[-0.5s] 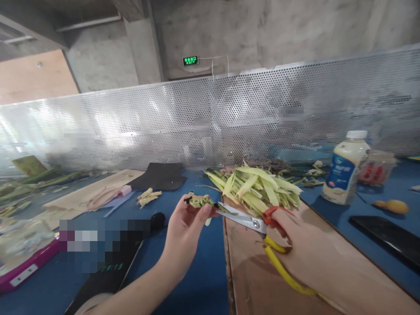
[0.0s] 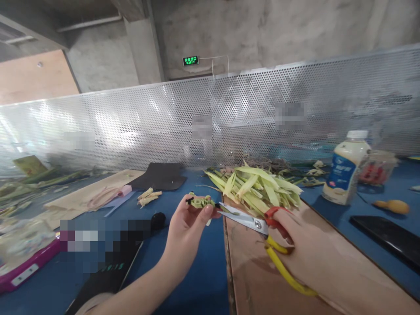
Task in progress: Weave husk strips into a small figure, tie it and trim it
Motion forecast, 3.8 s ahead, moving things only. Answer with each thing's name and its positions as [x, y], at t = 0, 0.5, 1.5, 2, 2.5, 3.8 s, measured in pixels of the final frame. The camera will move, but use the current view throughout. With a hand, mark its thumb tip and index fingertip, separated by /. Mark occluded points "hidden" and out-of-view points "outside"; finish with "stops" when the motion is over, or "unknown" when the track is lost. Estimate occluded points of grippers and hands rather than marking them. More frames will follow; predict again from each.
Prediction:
scissors with red and yellow handles: [264, 227] [265, 227] [263, 230] [263, 229] [270, 219] [264, 228]
left hand: [211, 205]/[209, 203] [210, 206]/[208, 205] [211, 207]/[210, 211] [212, 207]/[210, 212] [208, 204]/[208, 207] [207, 205]/[208, 200]
right hand: [274, 236]/[271, 226] [272, 237]/[277, 232] [274, 233]/[275, 229] [269, 235]/[273, 231] [275, 228]/[277, 224] [272, 235]/[274, 227]

